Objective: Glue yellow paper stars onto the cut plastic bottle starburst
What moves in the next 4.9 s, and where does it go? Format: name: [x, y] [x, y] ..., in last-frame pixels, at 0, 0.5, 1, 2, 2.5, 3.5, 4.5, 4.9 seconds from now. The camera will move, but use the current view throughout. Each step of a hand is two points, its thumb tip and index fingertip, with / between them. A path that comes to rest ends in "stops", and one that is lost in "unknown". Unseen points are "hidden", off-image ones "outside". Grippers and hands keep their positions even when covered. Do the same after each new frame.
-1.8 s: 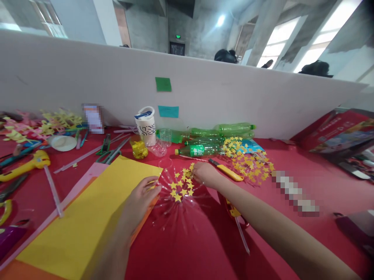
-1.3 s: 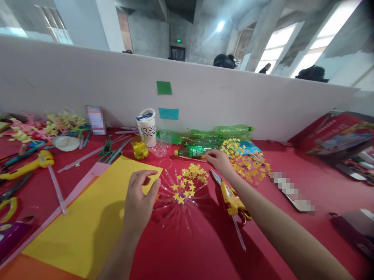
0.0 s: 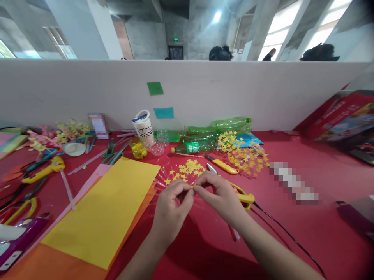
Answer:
yellow hot glue gun: [243, 198] [243, 198] [243, 198] [226, 191] [227, 192] [230, 193] [227, 194] [226, 191]
yellow paper star: [192, 187] [165, 173] [176, 174] [180, 176] [185, 176] [186, 178] [187, 180] [179, 183]
left hand: [192, 190]/[194, 198] [165, 175]/[166, 180] [176, 175]/[178, 181] [180, 177]/[179, 186] [184, 177]/[184, 187] [185, 178]/[187, 187] [185, 180]/[188, 188] [178, 182]/[179, 189]
right hand: [196, 186]/[198, 192] [195, 190]/[194, 187] [208, 186]/[204, 186] [240, 197]/[231, 191] unknown

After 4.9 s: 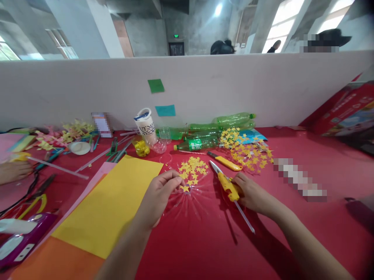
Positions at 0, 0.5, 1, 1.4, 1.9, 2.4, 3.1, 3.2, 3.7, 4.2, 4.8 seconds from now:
yellow paper star: [182, 179] [191, 189] [180, 193] [191, 196] [190, 194] [191, 196] [191, 198] [191, 199] [189, 191] [184, 192] [195, 188]
left hand: [181, 178]/[181, 185] [189, 193]/[185, 204] [182, 195]/[184, 198] [187, 199]/[190, 196] [188, 198]/[192, 199] [189, 200]/[193, 202] [188, 199]/[193, 204] [188, 199]/[193, 203] [187, 198]/[189, 194] [168, 184]/[171, 184] [171, 165]/[173, 158]
right hand: [243, 196]/[232, 188] [203, 195]/[197, 192] [205, 187]/[204, 190] [197, 196]/[199, 200] [195, 195]/[198, 199] [196, 196]/[197, 199] [194, 194]/[196, 199] [194, 194]/[196, 199] [210, 183]/[211, 186] [202, 196]/[197, 195] [211, 159]/[210, 162]

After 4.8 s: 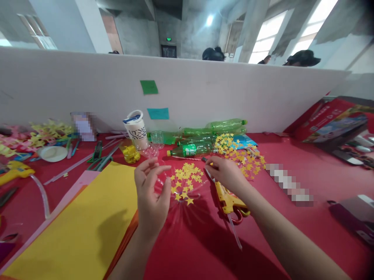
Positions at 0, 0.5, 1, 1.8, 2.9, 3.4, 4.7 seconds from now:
yellow hot glue gun: [228, 200] [228, 200] [228, 200] hidden [228, 196] [228, 196] [234, 186]
yellow paper star: hidden hidden [193, 156] [181, 184] [185, 183] stops
left hand: [166, 176]/[169, 169] [163, 178]/[164, 170] [165, 178]/[167, 172] [180, 183]/[181, 190] [183, 183]/[187, 186] [184, 183]/[187, 186] [183, 183]/[185, 189]
right hand: [208, 167]/[207, 169] [189, 165]/[190, 163] [192, 156]/[193, 157] unknown

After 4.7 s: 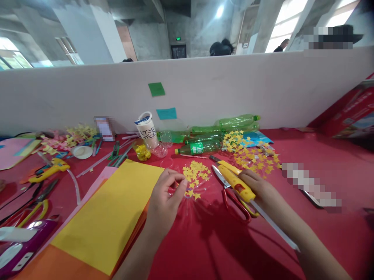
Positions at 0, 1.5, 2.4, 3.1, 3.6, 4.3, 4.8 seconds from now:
yellow hot glue gun: [238, 185] [231, 193] stops
yellow paper star: [186, 180] [191, 191] [195, 194] [198, 207] [201, 203] [198, 206] [197, 208]
left hand: [185, 180]/[187, 185] [190, 193]/[193, 199] [191, 202]/[196, 194] [190, 204]/[196, 203] [190, 205]/[196, 207] [190, 206]/[196, 210] [190, 207]/[197, 211]
right hand: [238, 191]/[236, 190] [212, 192]/[208, 193] [208, 189]/[212, 194] [203, 208]/[204, 210] [204, 202]/[206, 206] [203, 207]/[203, 210] [201, 206]/[203, 210]

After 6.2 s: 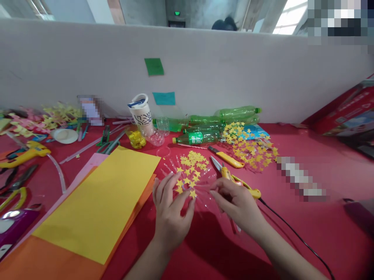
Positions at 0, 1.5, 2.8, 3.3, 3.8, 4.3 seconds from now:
clear plastic bottle starburst with yellow stars: [189, 187] [187, 189] [182, 195] [183, 181] [181, 179] [179, 177]
yellow paper star: [193, 194] [192, 198] hidden [188, 187] [185, 190] [186, 182]
left hand: [189, 198]/[192, 194] [146, 168]/[143, 170] [131, 163]/[158, 154] [161, 172]/[160, 173] [163, 176]/[167, 175] [171, 183]/[173, 178]
right hand: [212, 192]/[212, 194] [212, 192]/[208, 190] [191, 165]/[188, 177] [200, 195]/[196, 195] [189, 188]/[186, 182] [189, 186]/[189, 193]

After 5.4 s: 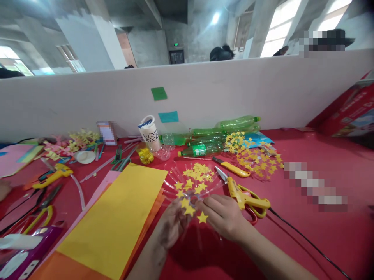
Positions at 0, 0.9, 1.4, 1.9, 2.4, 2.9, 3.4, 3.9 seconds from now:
clear plastic bottle starburst with yellow stars: [192, 199] [186, 196] [184, 194] [181, 192] [194, 192] [193, 185] [186, 181] [181, 182]
yellow paper star: [202, 218] [196, 206] [193, 201] [187, 195] [198, 193] [202, 192] hidden hidden
left hand: [187, 203]/[183, 200] [180, 201]/[180, 191] [178, 197]/[177, 190] [174, 196]/[174, 195] [181, 190]/[187, 185] [203, 195]/[197, 183] [192, 189]/[190, 181] [184, 187]/[180, 185]
right hand: [205, 209]/[197, 207] [201, 211]/[199, 209] [221, 206]/[215, 203] [222, 177]/[221, 177] [213, 181]/[213, 178] [211, 181]/[211, 179] [228, 172]/[225, 165] [198, 192]/[191, 186]

